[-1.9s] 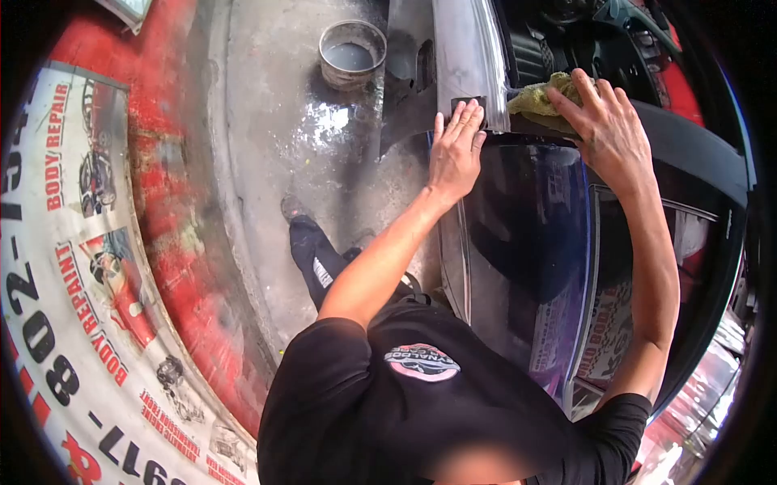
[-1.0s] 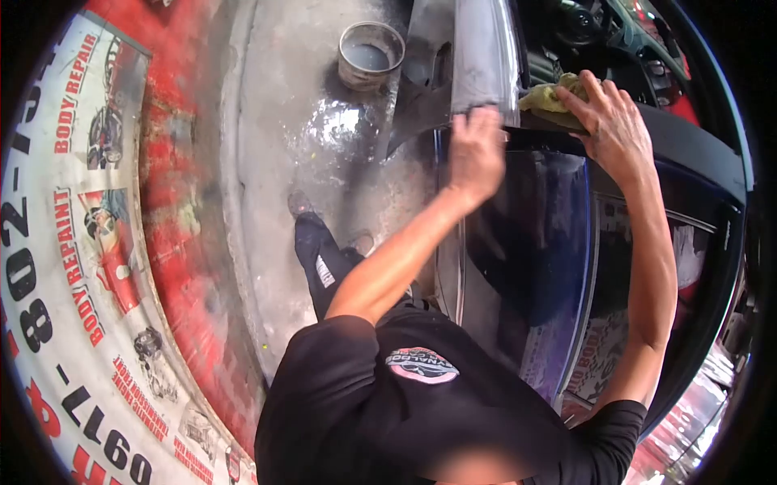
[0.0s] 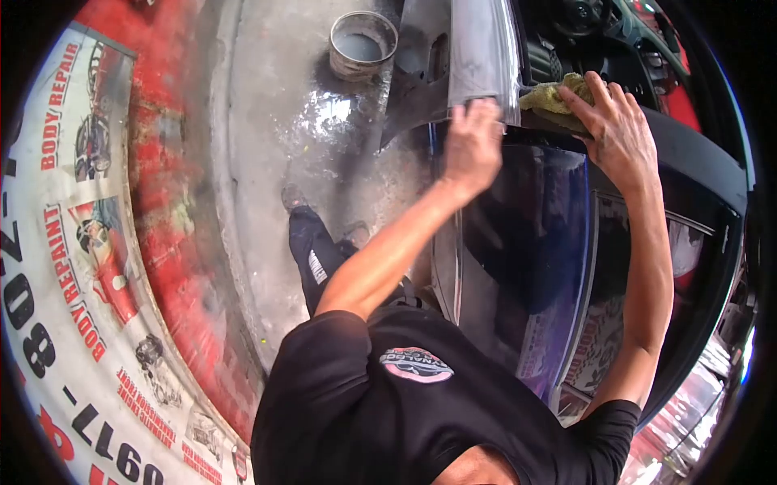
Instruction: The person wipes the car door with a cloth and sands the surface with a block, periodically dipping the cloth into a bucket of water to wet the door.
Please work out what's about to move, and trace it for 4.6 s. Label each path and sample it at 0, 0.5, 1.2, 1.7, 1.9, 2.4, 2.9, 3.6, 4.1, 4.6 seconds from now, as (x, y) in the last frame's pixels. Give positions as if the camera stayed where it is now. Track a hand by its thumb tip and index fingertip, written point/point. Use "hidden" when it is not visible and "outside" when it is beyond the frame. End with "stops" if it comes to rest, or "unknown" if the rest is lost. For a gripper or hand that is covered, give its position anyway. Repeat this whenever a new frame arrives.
dark sanding block: (482, 112) (478, 107) (470, 118) (475, 119) (464, 118) (474, 112) (460, 95) (471, 92) (479, 117) (473, 95)
left hand: (500, 125)/(496, 108) (491, 119)/(492, 103) (484, 128)/(483, 114) (491, 132)/(488, 118) (474, 127)/(476, 113) (490, 121)/(484, 106) (472, 101)/(469, 88) (489, 108)/(487, 87) (495, 139)/(495, 113) (490, 106)/(483, 87)

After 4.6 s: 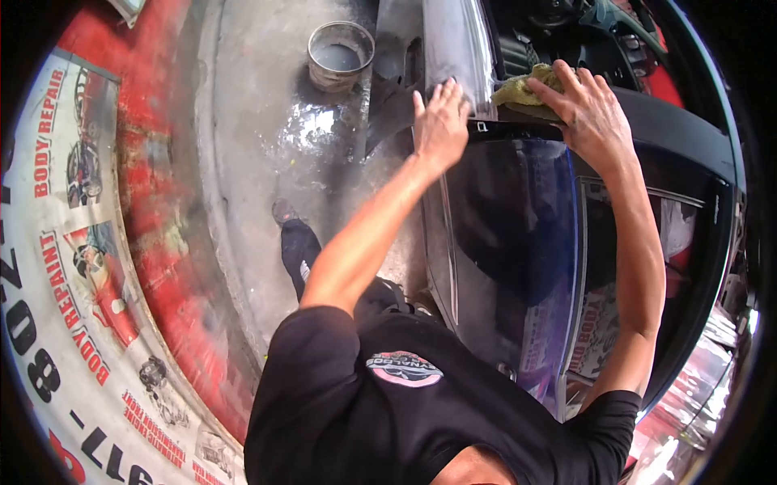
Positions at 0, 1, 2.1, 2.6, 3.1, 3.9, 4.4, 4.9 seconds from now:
dark sanding block: (449, 95) (437, 118) (455, 121) (453, 119) (419, 127) (455, 117) (443, 116) (448, 122)
left hand: (466, 104)/(458, 86) (452, 123)/(445, 107) (473, 130)/(468, 114) (468, 131)/(468, 115) (430, 126)/(427, 118) (473, 134)/(470, 114) (456, 127)/(455, 109) (465, 131)/(462, 116)

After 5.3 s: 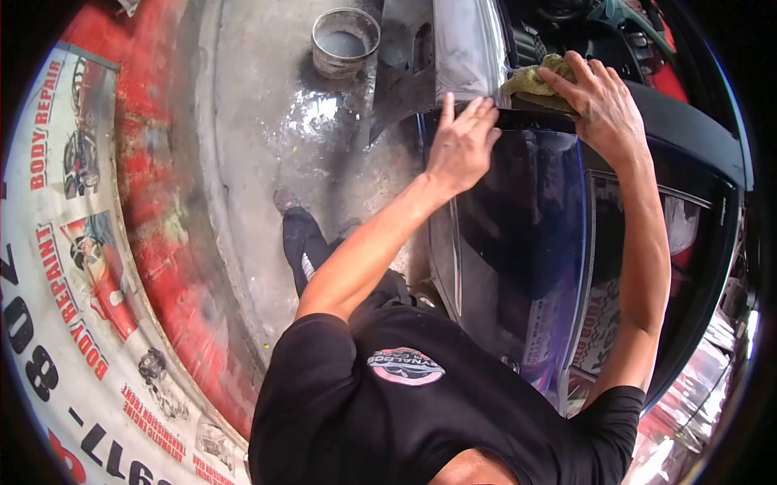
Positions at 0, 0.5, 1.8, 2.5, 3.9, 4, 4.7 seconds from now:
dark sanding block: (477, 110) (443, 113) (456, 110) (454, 99) (286, 41) (323, 21) outside
yellow-green cloth: (535, 80) (540, 81) (533, 81) (535, 81) (393, 35) (375, 28) outside
left hand: (497, 131)/(496, 111) (460, 124)/(459, 108) (467, 115)/(467, 101) (466, 116)/(462, 94) (269, 26)/(288, 25) (308, 3)/(329, 5) outside
right hand: (582, 109)/(546, 67) (585, 117)/(549, 74) (580, 109)/(544, 68) (584, 117)/(545, 70) (413, 43)/(414, 36) (383, 21)/(382, 13) outside

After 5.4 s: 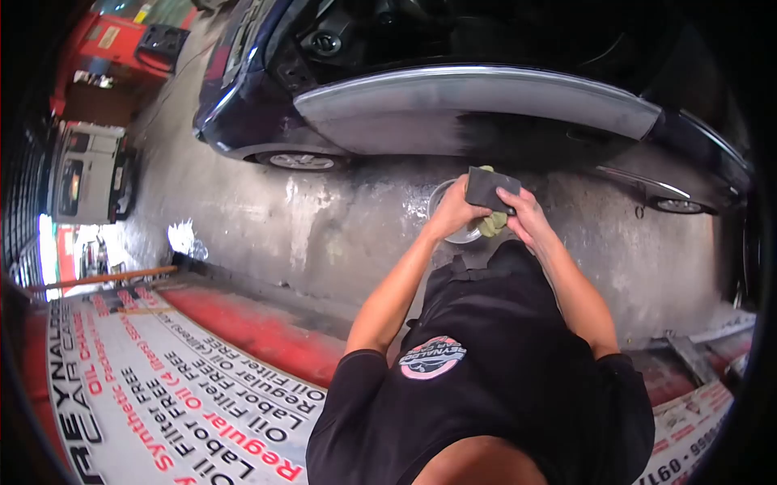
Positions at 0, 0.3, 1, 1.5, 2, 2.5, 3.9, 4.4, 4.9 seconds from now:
dark sanding block: (492, 189) (535, 184) (457, 98) (429, 107) (399, 94) (367, 94) (377, 98) (413, 97) (449, 99)
yellow-green cloth: (490, 218) (501, 190) (362, 116) (446, 137) (346, 282) (405, 332) (370, 313) (342, 273) (326, 275)
left hand: (490, 213)/(483, 176) (500, 195)/(502, 181) (365, 114)/(343, 107) (441, 137)/(433, 121) (343, 280)/(333, 279) (399, 331)/(390, 330) (366, 315)/(359, 308) (338, 274)/(331, 265) (325, 275)/(317, 266)
right hand: (502, 188)/(494, 182) (542, 185)/(540, 178) (459, 93)/(456, 84) (445, 119)/(418, 104) (416, 104)/(392, 98) (393, 106)/(367, 99) (389, 113)/(373, 103) (422, 112)/(408, 97) (452, 116)/(439, 99)

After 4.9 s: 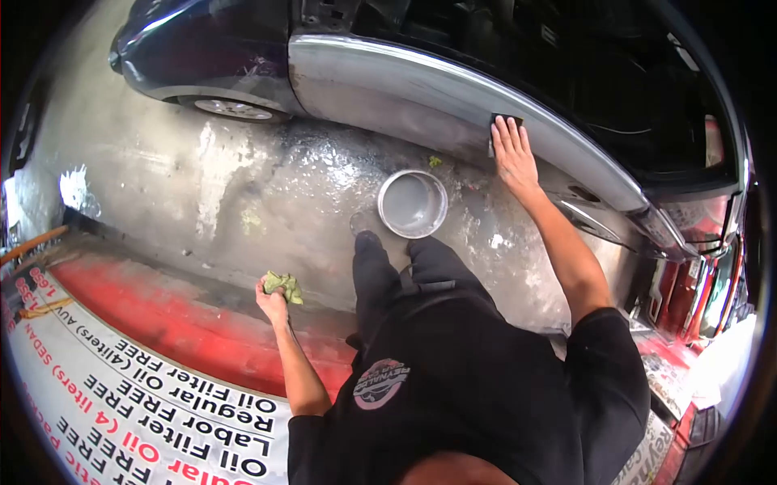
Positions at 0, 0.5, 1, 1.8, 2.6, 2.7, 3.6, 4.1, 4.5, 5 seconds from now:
dark sanding block: (506, 130) (561, 189) (627, 240) (625, 252) (614, 265) (617, 267) (600, 269) (619, 268) (609, 269) (625, 266)
yellow-green cloth: (283, 286) (464, 160) (631, 189) (616, 223) (611, 241) (611, 240) (609, 239) stops
car door with grey primer: (476, 102) (476, 102) (545, 131) (531, 153) stops
left hand: (282, 286)/(271, 273) (457, 170)/(468, 148) (624, 186)/(639, 187) (617, 225)/(627, 213) (613, 242)/(624, 231) (612, 242)/(623, 231) (610, 239)/(622, 228) (611, 241)/(623, 228) (611, 241)/(622, 229) (610, 235)/(621, 223)
right hand: (501, 149)/(495, 124) (564, 190)/(559, 179) (626, 243)/(628, 239) (624, 236)/(632, 250) (611, 255)/(620, 265) (619, 255)/(625, 265) (601, 261)/(606, 269) (619, 261)/(624, 268) (608, 259)/(616, 269) (620, 256)/(632, 267)

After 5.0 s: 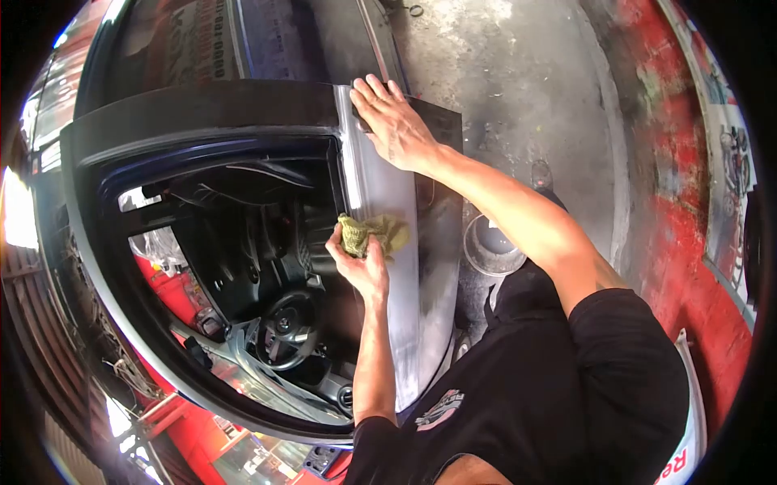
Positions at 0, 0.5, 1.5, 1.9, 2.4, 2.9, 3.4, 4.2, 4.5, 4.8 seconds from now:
dark sanding block: (370, 105) (376, 112) (384, 115) (403, 119) (398, 160) (400, 110) (412, 123) (408, 113) (416, 118) (381, 114)
right hand: (370, 136)/(357, 95) (374, 143)/(359, 104) (380, 134)/(376, 98) (387, 145)/(391, 107) (390, 187)/(386, 148) (386, 127)/(395, 93) (395, 137)/(406, 106) (397, 133)/(395, 98) (407, 140)/(406, 103) (379, 139)/(371, 101)

